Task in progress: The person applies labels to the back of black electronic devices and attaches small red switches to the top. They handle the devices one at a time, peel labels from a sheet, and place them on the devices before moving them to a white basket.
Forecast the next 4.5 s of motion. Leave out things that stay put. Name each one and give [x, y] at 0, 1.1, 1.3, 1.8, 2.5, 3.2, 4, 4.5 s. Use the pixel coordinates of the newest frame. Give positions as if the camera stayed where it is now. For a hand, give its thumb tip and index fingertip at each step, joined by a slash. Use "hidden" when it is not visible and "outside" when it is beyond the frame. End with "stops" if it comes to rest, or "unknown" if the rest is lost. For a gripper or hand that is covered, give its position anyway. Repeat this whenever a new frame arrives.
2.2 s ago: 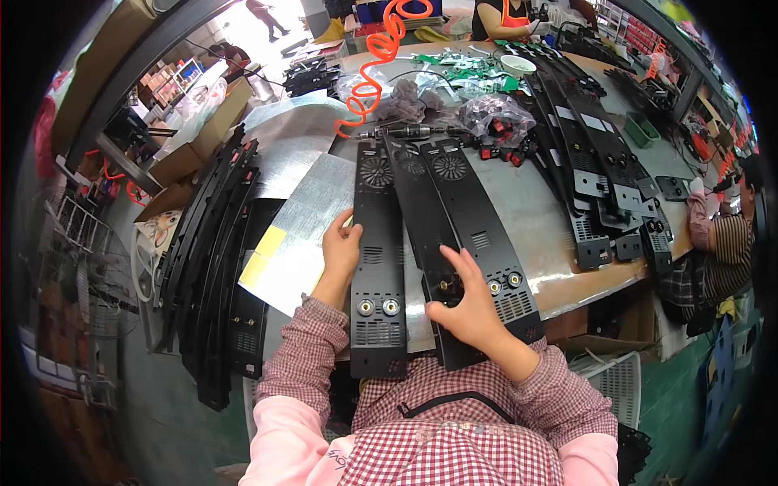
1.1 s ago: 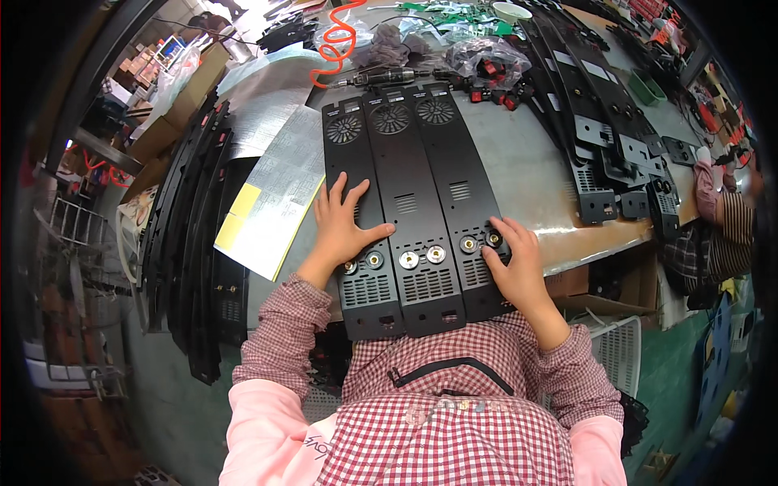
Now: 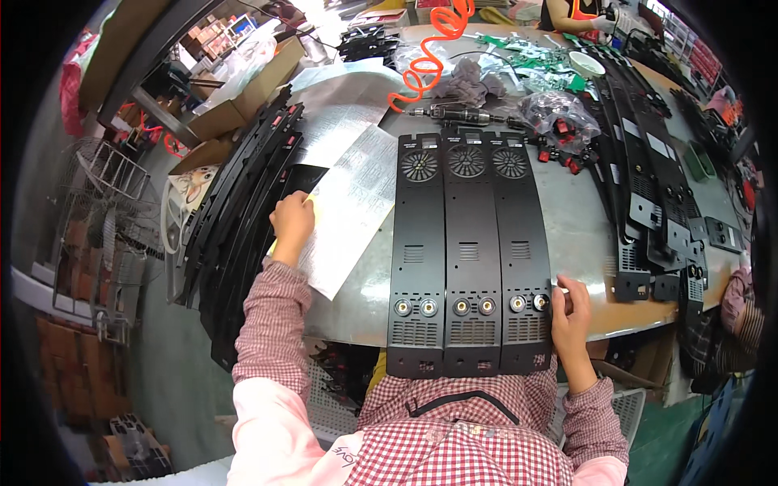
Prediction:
silver label sheet with yellow backing: [346, 209] [416, 330] [420, 328] [413, 325] stops
silver printed label: hidden [423, 299] [428, 295] [434, 243] [425, 232] stops
left hand: [309, 201]/[306, 201] [390, 285]/[386, 288] [397, 285]/[391, 287] [409, 249]/[405, 243] [405, 238]/[400, 239] stops
right hand: [557, 293]/[560, 279] [426, 303]/[413, 287] [428, 301]/[420, 290] [429, 231]/[427, 224] [435, 228]/[440, 202] [434, 232]/[435, 206] stops

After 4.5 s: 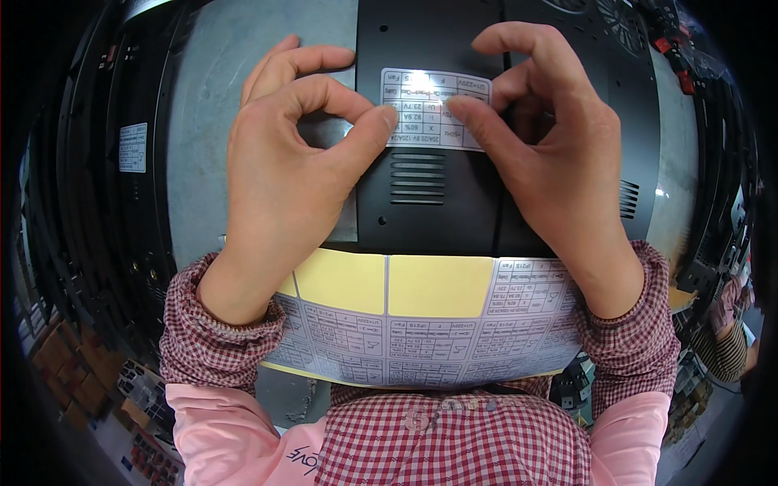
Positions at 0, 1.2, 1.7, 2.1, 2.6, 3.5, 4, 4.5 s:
silver label sheet with yellow backing: [407, 316] [407, 316] [430, 311] [441, 306] [440, 299] [446, 304] stops
silver printed label: [531, 286] [531, 286] [531, 286] [531, 286] [531, 286] [602, 158] [554, 123] [552, 123]
right hand: [459, 109]/[468, 49] [545, 232]/[554, 213] [550, 301]/[549, 269] [546, 290]/[547, 259] [558, 281]/[564, 253] [613, 167]/[617, 113] [580, 121]/[601, 75] [580, 117]/[606, 91]

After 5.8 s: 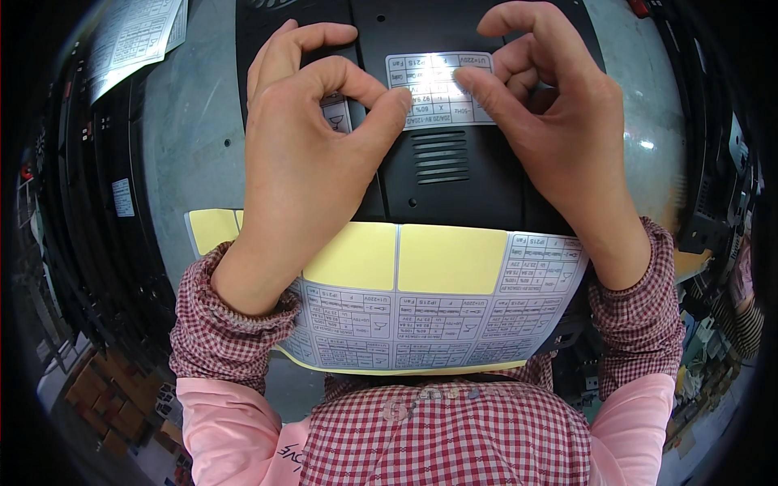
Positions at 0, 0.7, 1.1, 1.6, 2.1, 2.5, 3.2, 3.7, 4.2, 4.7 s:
silver label sheet with yellow backing: [384, 294] [384, 294] [384, 294] [393, 281] [408, 281] [429, 278] stops
silver printed label: [541, 264] [541, 264] [541, 264] [541, 264] [580, 255] [605, 173] [550, 88] [544, 89] stops
left hand: [392, 104]/[369, 102] [387, 99]/[364, 65] [449, 156]/[491, 122] [481, 230]/[466, 217] [471, 209]/[459, 202] [578, 162]/[564, 131] [514, 87]/[483, 76] [508, 88]/[480, 75] stops
right hand: [470, 76]/[490, 36] [479, 75]/[493, 4] [536, 227]/[552, 195] [559, 263]/[551, 230] [593, 265]/[602, 253] [627, 135]/[617, 107] [584, 81]/[597, 40] [576, 86]/[594, 50] stops

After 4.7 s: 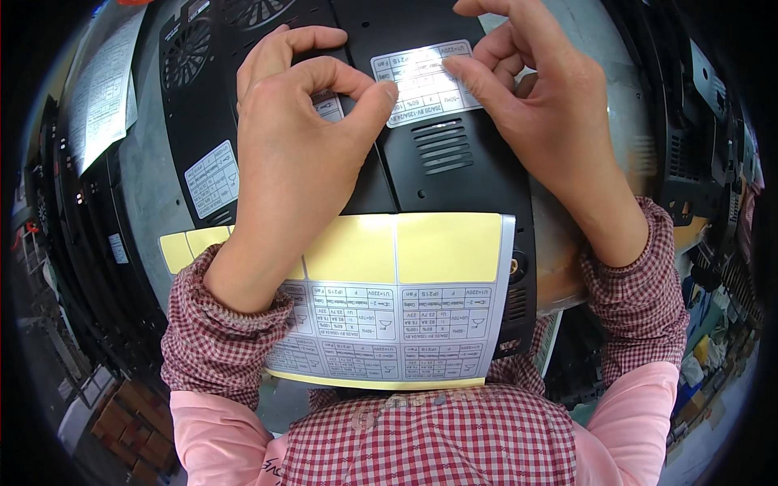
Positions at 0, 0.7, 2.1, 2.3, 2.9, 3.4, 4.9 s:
silver label sheet with yellow backing: [346, 295] [346, 295] [352, 291] [353, 317] [358, 365] [349, 286] [338, 375]
left hand: [381, 96]/[354, 93] [439, 137]/[454, 59] [401, 264]/[410, 134] [398, 374]/[379, 253] [306, 404]/[158, 367] [171, 327]/[165, 289] outside
right hand: [462, 69]/[467, 19] [534, 42]/[540, 3] [465, 303]/[484, 285] [479, 375]/[493, 351] outside/[511, 484] [594, 443]/[585, 417] outside

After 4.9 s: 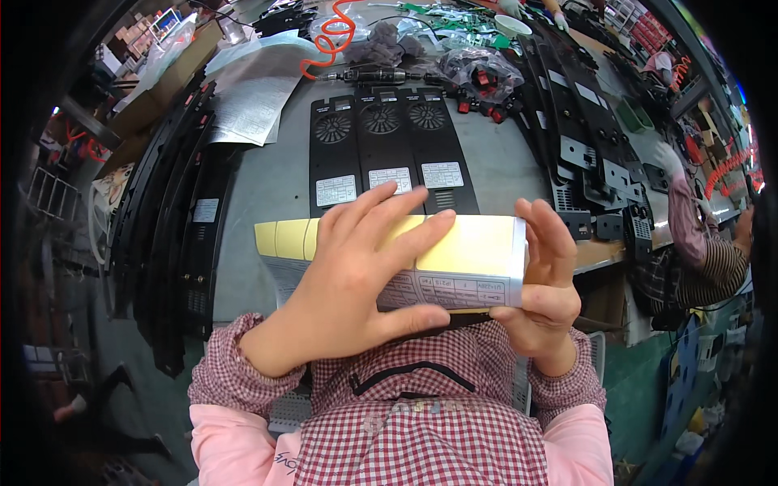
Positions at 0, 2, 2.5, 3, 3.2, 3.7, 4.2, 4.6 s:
black panel with fan grille: [336, 196] [336, 196] [336, 196] [336, 196] [336, 196] [342, 218] [318, 213] [298, 213]
silver label sheet with yellow backing: [395, 265] [380, 297] [193, 157] [231, 171] [264, 210] stops
silver printed label: [336, 191] [336, 191] [336, 191] [336, 191] [336, 191] [336, 191] [318, 208] [301, 214]
red rocker switch: hidden hidden hidden hidden hidden [456, 105] [377, 81] [316, 14]
left hand: [436, 313]/[448, 222] [219, 283]/[225, 282] [141, 230]/[149, 222] [159, 233]/[139, 208] [256, 196]/[258, 164] [342, 121]/[319, 103] [294, 70]/[294, 64] [272, 29]/[290, 25]
right hand: [481, 312]/[501, 300] [537, 177]/[532, 196] [501, 179]/[494, 180] [493, 147]/[494, 128] [477, 125]/[463, 104] [451, 113]/[448, 98] [371, 97]/[371, 65] [322, 34]/outside

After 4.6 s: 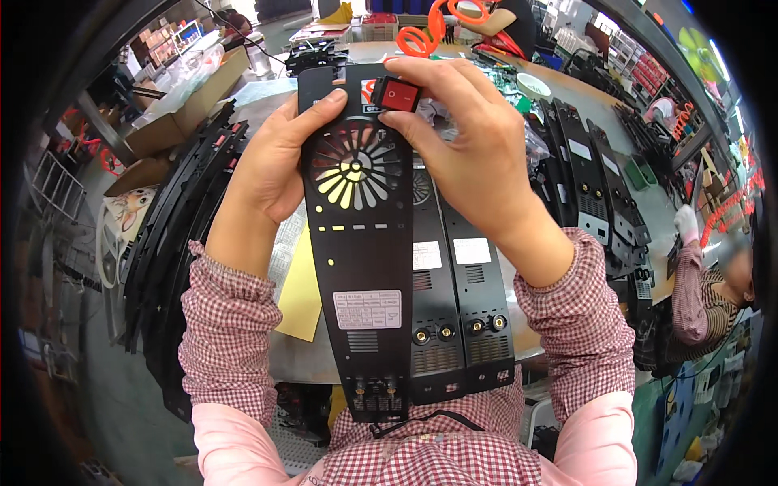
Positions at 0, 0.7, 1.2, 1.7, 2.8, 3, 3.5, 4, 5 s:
black panel with fan grille: [366, 310] [352, 399] [348, 387] [337, 294] [346, 280] stops
black panel with fan grille: [428, 260] [428, 260] [428, 260] [428, 260] [415, 274] [435, 283] [469, 334] [455, 346] [445, 328]
silver printed label: [367, 310] [358, 382] [352, 379] [337, 289] [346, 275] stops
silver printed label: [424, 255] [424, 255] [424, 255] [424, 255] [427, 262] [460, 271] [511, 366] [480, 378] [471, 337]
red rocker switch: [397, 95] [378, 91] [352, 102] [323, 166] hidden hidden hidden hidden hidden
red rocker switch: hidden hidden hidden [481, 162] [489, 154] [514, 155] [517, 74] [492, 79] [453, 78]
left hand: [337, 93]/[352, 90] [362, 96]/[356, 84] [343, 110]/[337, 104] [315, 173]/[294, 168] [379, 115]/[382, 115] [392, 85]/[399, 83] [450, 59]/[462, 46] [483, 79]/[453, 61] [447, 86]/[424, 72]
right hand: [398, 117]/[398, 76] [392, 99]/[394, 58] [357, 92]/[352, 87] [488, 167]/[489, 150] [486, 171]/[492, 132] [507, 177]/[515, 137] [532, 103]/[539, 60] [511, 98]/[510, 46] [470, 73]/[454, 66]

